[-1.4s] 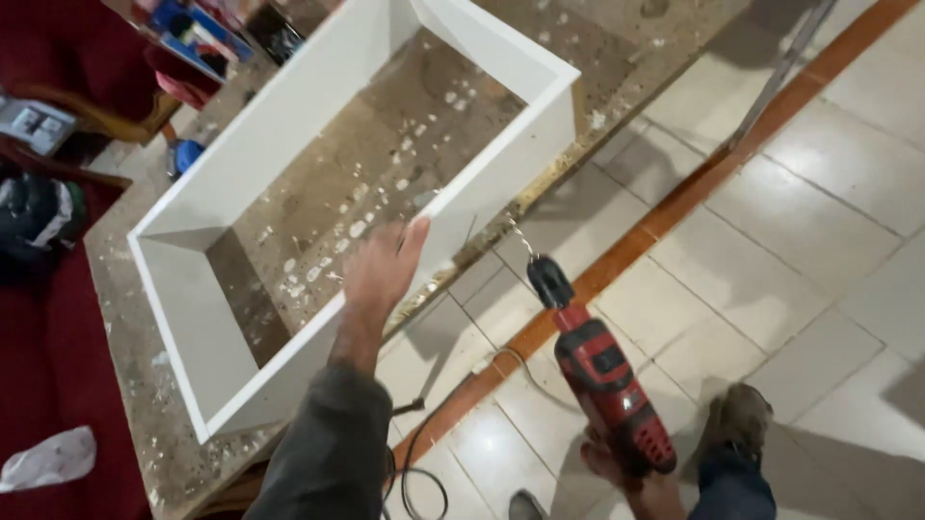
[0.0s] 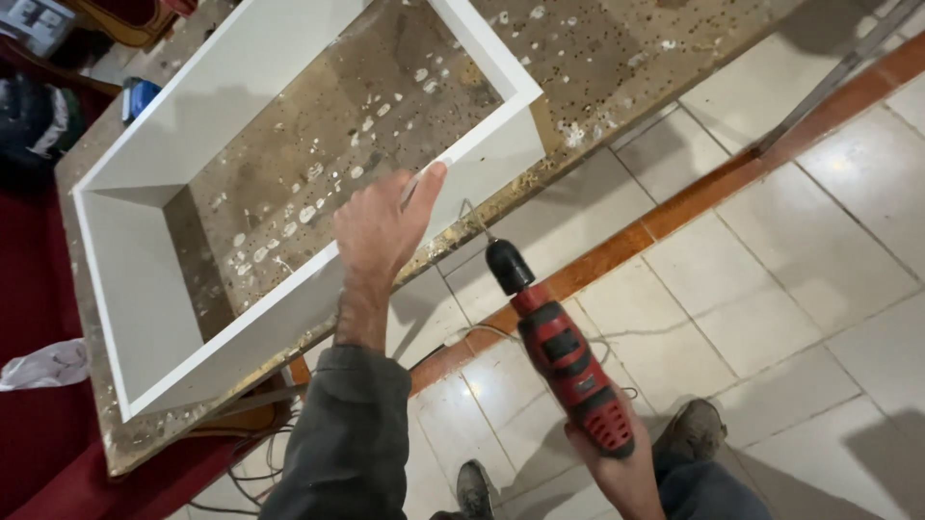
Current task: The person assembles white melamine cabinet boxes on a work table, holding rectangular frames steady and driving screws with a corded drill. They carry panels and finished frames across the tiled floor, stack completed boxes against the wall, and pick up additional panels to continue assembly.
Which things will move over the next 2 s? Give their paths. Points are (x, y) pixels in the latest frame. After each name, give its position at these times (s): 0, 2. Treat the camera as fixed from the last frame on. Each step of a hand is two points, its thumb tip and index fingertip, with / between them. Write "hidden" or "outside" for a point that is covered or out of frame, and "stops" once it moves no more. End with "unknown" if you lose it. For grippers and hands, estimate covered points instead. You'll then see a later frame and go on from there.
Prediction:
white melamine drawer frame: (303, 181) (279, 181)
red corded drill: (567, 361) (777, 190)
left hand: (442, 174)/(416, 214) (478, 218)/(483, 205)
right hand: (572, 434)/(587, 404) (810, 338)/(799, 282)

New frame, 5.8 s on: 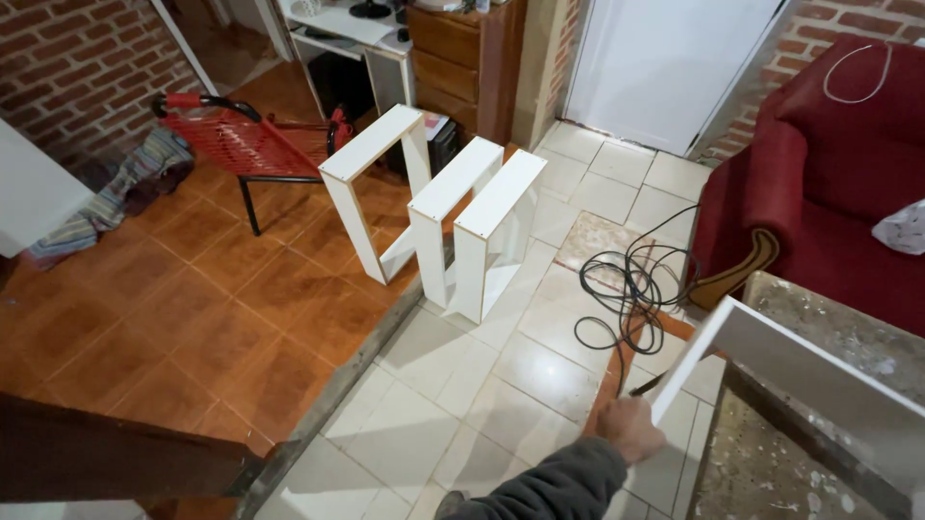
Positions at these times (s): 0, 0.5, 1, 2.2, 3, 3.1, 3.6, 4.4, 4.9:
white melamine drawer frame: (802, 412) (622, 380) (486, 391) (336, 245) (290, 208) (275, 202) (277, 201) (331, 253) (331, 253)
left hand: (649, 427)/(642, 422) (488, 375)/(483, 377) (382, 383)/(377, 386) (303, 251)/(322, 257) (298, 288)/(311, 299) (307, 286)/(318, 299) (325, 323)/(335, 338) (288, 514)/(310, 517) outside

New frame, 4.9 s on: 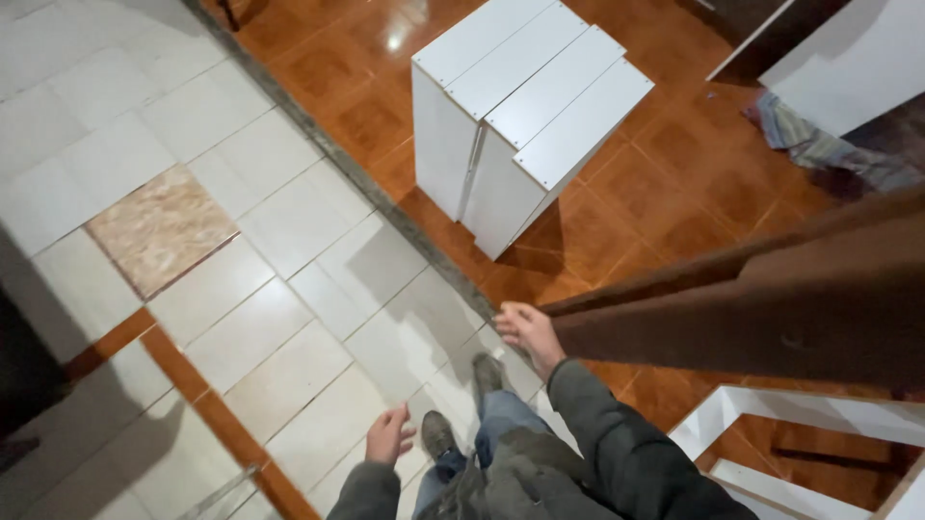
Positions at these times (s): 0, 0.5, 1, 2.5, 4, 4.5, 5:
white melamine drawer frame: (567, 156) (567, 156) (592, 147) (518, 211) hidden outside outside
left hand: (403, 406)/(408, 411) (381, 378)/(386, 391) (423, 306)/(428, 319) (458, 301)/(456, 322) outside outside outside
right hand: (511, 309)/(502, 307) (583, 169)/(572, 183) (584, 149)/(570, 160) (488, 191)/(516, 188) unknown

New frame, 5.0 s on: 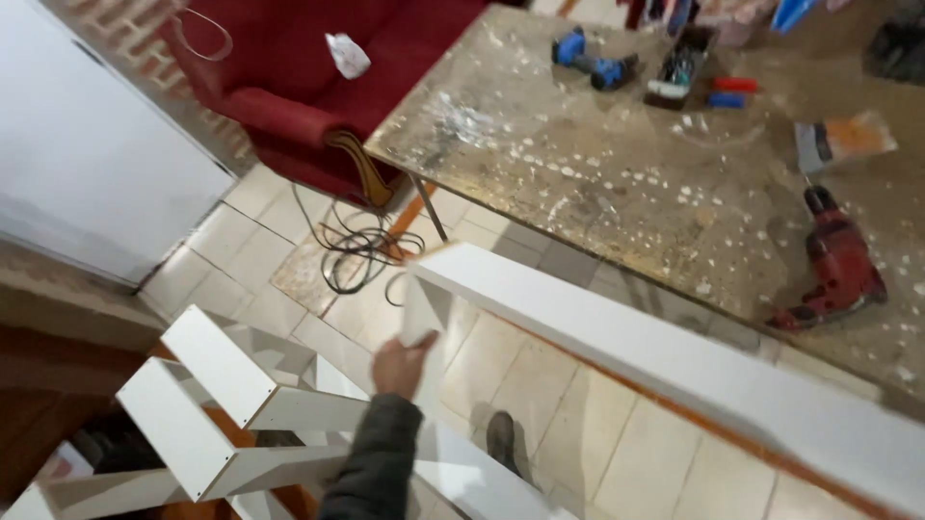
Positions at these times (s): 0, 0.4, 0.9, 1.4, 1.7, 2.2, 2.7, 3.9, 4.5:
white melamine drawer frame: (636, 397) (543, 355) (535, 238) (594, 149) (607, 148) (582, 111) (566, 117) (598, 124) (670, 153)
left hand: (435, 336)/(420, 341) (378, 284)/(361, 290) (409, 190)/(393, 191) (491, 106)/(475, 103) (496, 112)/(481, 114) (484, 114)/(499, 125) (445, 194)/(457, 202) (591, 209)/(595, 197) (690, 272)/(682, 261)

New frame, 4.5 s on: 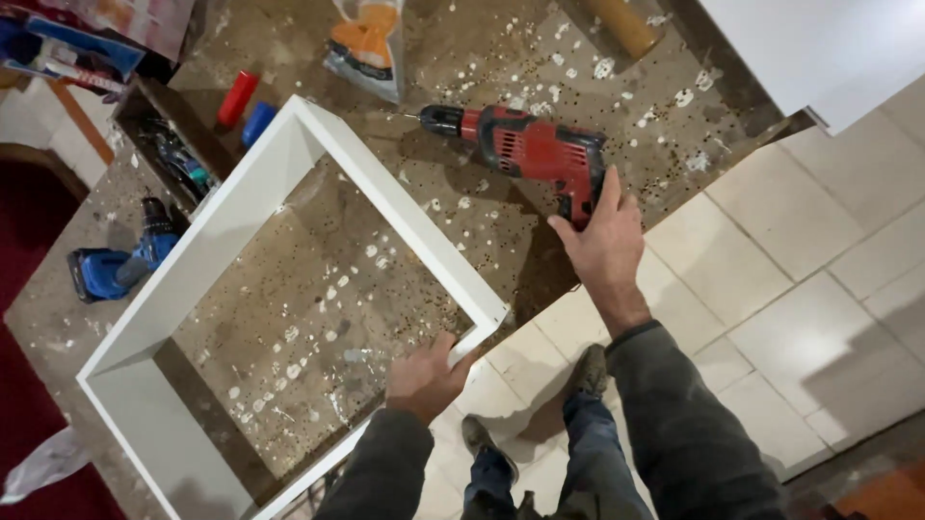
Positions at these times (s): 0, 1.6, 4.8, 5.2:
red corded drill: (538, 150) hidden hidden outside
white melamine drawer frame: (289, 318) (284, 362) (297, 327) (282, 336)
left hand: (473, 353)/(453, 343) (470, 357)/(441, 341) (454, 354)/(428, 340) (460, 390)/(424, 358)

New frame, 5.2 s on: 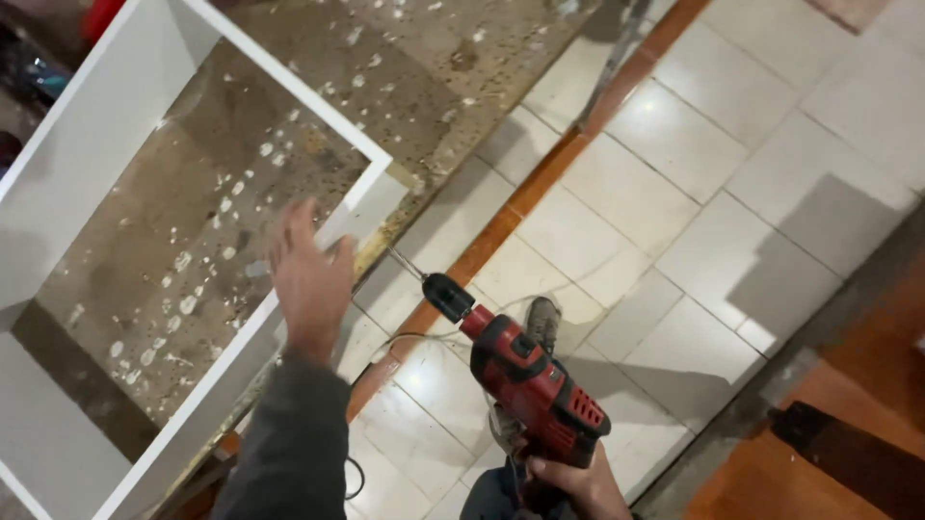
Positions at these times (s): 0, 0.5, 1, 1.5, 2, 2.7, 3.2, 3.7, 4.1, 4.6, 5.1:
red corded drill: (528, 383) (516, 509) outside outside outside (498, 508) (500, 359) (489, 358) (486, 355) stops
left hand: (365, 247)/(324, 223) (439, 496)/(481, 474) outside outside outside outside/(444, 485) (337, 253)/(295, 216) (343, 246)/(317, 240) stops
right hand: (535, 456)/(531, 406) outside/(564, 500) outside outside outside outside/(547, 508) (506, 430)/(506, 402) (492, 419)/(488, 398) (486, 415)/(484, 394) stops

